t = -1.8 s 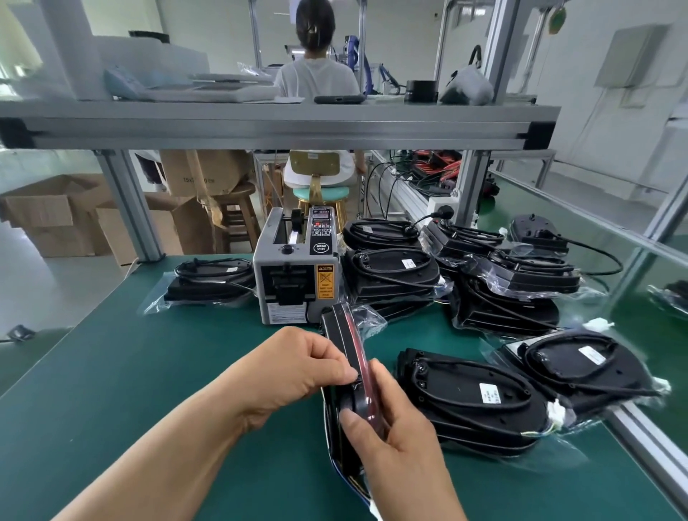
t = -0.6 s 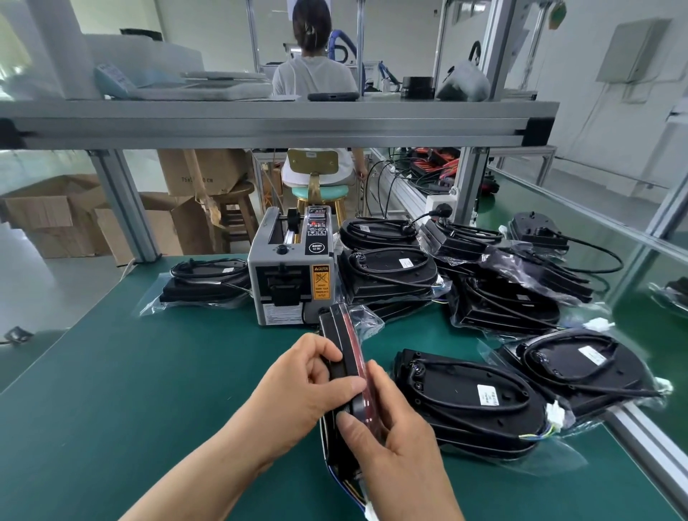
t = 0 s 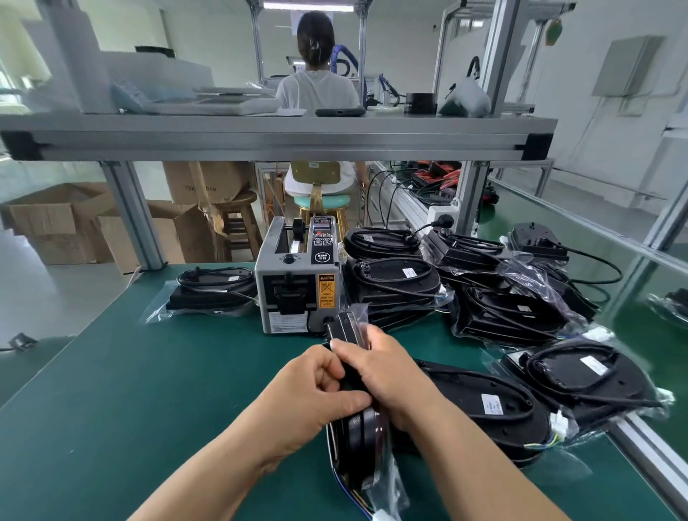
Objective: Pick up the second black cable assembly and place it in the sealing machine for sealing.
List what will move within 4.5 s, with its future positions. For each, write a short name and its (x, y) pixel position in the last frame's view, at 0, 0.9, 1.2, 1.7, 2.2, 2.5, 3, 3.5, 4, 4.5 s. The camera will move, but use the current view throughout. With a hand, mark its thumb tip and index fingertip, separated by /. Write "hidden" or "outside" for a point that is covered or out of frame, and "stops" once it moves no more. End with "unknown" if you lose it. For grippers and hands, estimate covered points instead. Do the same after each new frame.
black lamp assembly with coiled cable and plastic film: (357, 419) (351, 403) (351, 404) (350, 405) (349, 405) (349, 405) (349, 406) (351, 405) (353, 409) (366, 413)
left hand: (371, 400)/(344, 380) (289, 290)/(284, 291) (323, 296)/(315, 302) (343, 318)/(332, 323) (340, 319)/(332, 324) (340, 318)/(329, 324) (346, 315)/(338, 322) (338, 316)/(340, 318) (336, 310)/(340, 313) (357, 360)/(363, 352)
right hand: (327, 339)/(334, 336) (329, 343)/(327, 327) (328, 347)/(328, 337) (325, 345)/(324, 330) (325, 348)/(323, 334) (324, 347)/(323, 332) (325, 348)/(324, 331) (326, 346)/(325, 330) (330, 352)/(333, 320) (333, 415)/(367, 313)

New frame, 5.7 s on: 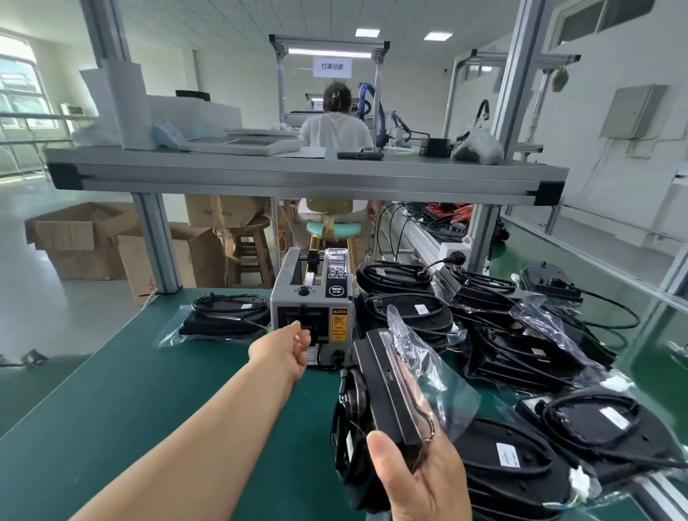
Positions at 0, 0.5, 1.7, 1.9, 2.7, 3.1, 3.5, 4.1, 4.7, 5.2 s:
black lamp assembly with coiled cable and plastic film: (378, 414) (390, 420) (371, 440) (369, 440) (374, 438) (378, 439) (375, 439) (353, 458) (349, 448) (352, 439)
left hand: (301, 323)/(304, 329) (303, 316)/(297, 320) (369, 394)/(357, 414) (366, 398)/(356, 414) (391, 421)/(350, 377) (382, 422)/(358, 383) (367, 415)/(355, 392) (351, 463)/(335, 420) outside/(325, 463) (357, 504)/(333, 454)
right hand: (365, 451)/(374, 379) (372, 465)/(384, 378) (346, 493)/(368, 379) (345, 502)/(360, 381) (351, 489)/(372, 379) (359, 489)/(375, 380) (352, 502)/(372, 386) outside/(375, 411) (394, 467)/(376, 422) (356, 472)/(380, 464)

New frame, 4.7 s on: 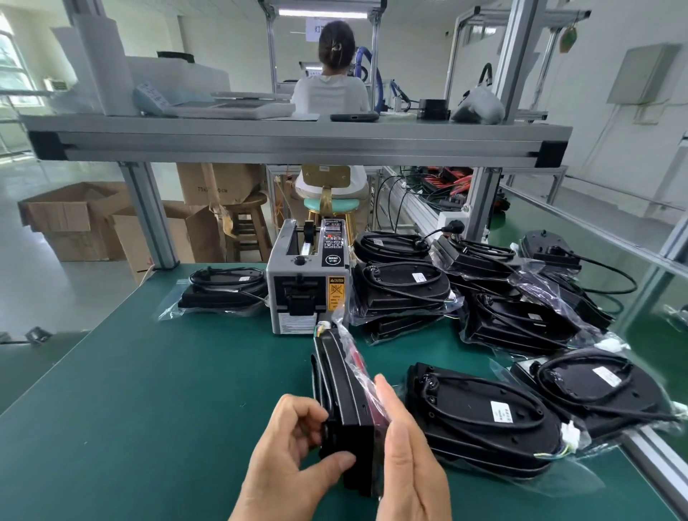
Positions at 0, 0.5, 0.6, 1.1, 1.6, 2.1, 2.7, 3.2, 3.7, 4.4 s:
black lamp assembly with coiled cable and plastic film: (347, 406) (350, 398) (352, 397) (351, 394) (351, 393) (352, 404) (350, 410) (350, 409) (349, 410) (358, 400)
left hand: (355, 474)/(324, 422) (355, 457)/(331, 413) (349, 454)/(331, 408) (295, 296)/(299, 301) (302, 297)/(298, 296) (362, 392)/(355, 399) (364, 398)/(356, 405) (361, 398)/(351, 407) (361, 377)/(343, 377) (380, 408)/(349, 382)
right hand: (390, 422)/(372, 381) (354, 429)/(377, 420) (362, 420)/(386, 427) (369, 391)/(390, 416) (371, 394)/(392, 418) (369, 387)/(379, 413) (370, 387)/(372, 413) (367, 388)/(367, 411) (362, 385)/(367, 412) (325, 326)/(367, 316)

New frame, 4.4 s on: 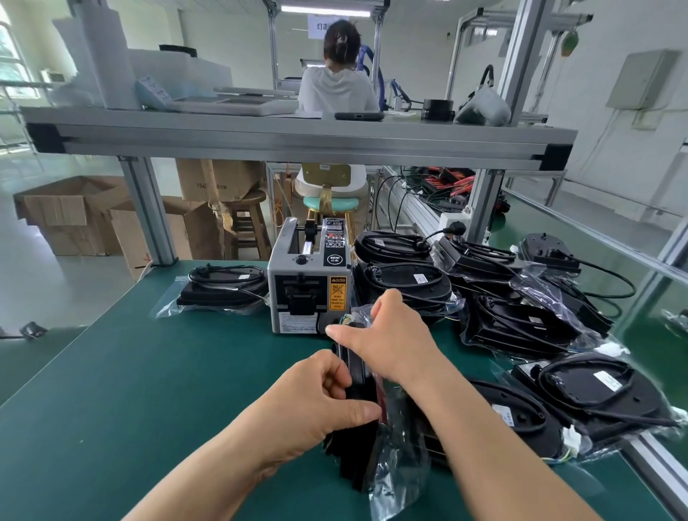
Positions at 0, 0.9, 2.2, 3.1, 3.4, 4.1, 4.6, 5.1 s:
black lamp assembly with coiled cable and plastic film: (360, 403) (348, 401) (343, 404) (344, 404) (344, 404) (349, 406) (349, 407) (369, 413)
left hand: (383, 411)/(351, 384) (294, 295)/(298, 301) (355, 326)/(344, 333) (364, 326)/(353, 335) (363, 326)/(351, 335) (362, 335)/(355, 324) (356, 333)/(357, 325) (312, 375)/(297, 367)
right hand: (328, 327)/(370, 317) (356, 325)/(360, 334) (359, 332)/(363, 341) (363, 333)/(365, 342) (363, 333)/(365, 342) (367, 334)/(368, 342) (356, 322)/(369, 330) (358, 352)/(347, 317)

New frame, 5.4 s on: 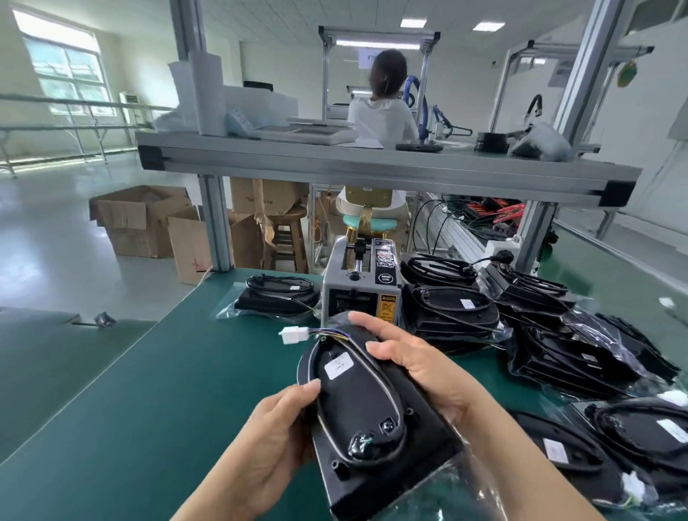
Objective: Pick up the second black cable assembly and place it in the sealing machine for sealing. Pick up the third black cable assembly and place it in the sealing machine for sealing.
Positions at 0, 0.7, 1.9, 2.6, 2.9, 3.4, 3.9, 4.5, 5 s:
black lamp assembly with coiled cable and plastic film: (371, 414) (193, 277) (224, 273) (228, 278) stops
black lamp assembly with coiled cable and plastic film: (554, 457) (554, 457) (554, 457) (554, 457) (554, 457) (514, 447) (476, 418) (432, 451) (420, 434)
left hand: (332, 395)/(342, 393) (172, 277)/(176, 284) (215, 265)/(214, 283) (265, 351)/(256, 344) (357, 452)/(359, 437) outside/(551, 409) (515, 517)/(490, 443) (518, 409)/(499, 388) (451, 371)/(443, 353)
right hand: (363, 345)/(345, 320) (225, 298)/(256, 268) (277, 306)/(295, 283) (283, 366)/(283, 344) (348, 447)/(343, 421) outside/(601, 500) (537, 472)/(555, 457) (441, 434)/(460, 372) (503, 378)/(455, 366)

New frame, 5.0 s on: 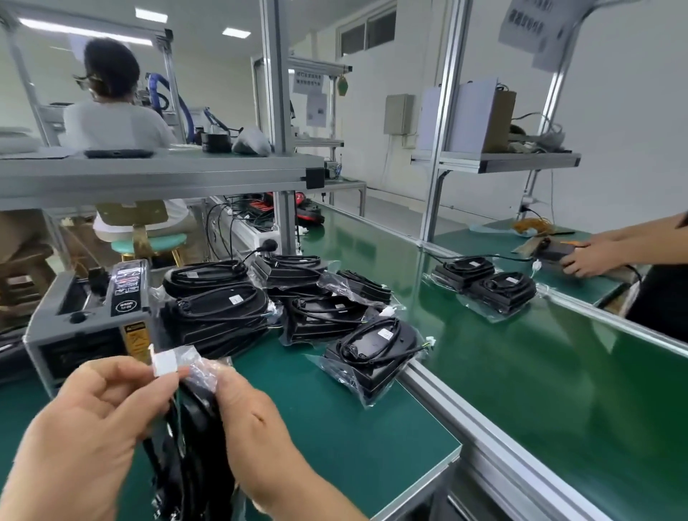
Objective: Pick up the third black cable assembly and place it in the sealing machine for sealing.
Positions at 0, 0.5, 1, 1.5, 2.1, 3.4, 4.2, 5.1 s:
black lamp assembly with coiled cable and plastic film: (196, 451) (212, 444) (211, 457) (187, 464) (238, 434) (218, 431) (213, 438) (211, 435)
left hand: (176, 379)/(156, 367) (147, 404)/(132, 379) (199, 356)/(192, 366) (218, 338)/(207, 347) (180, 428)/(173, 416) (137, 358)/(140, 377) (164, 386)/(156, 404) (163, 394)/(140, 381)
right hand: (214, 363)/(182, 372) (179, 447)/(182, 386) (167, 465)/(164, 395) (140, 504)/(136, 417) (185, 434)/(209, 364) (161, 457)/(179, 375) (164, 463)/(162, 395) (155, 469)/(162, 390)

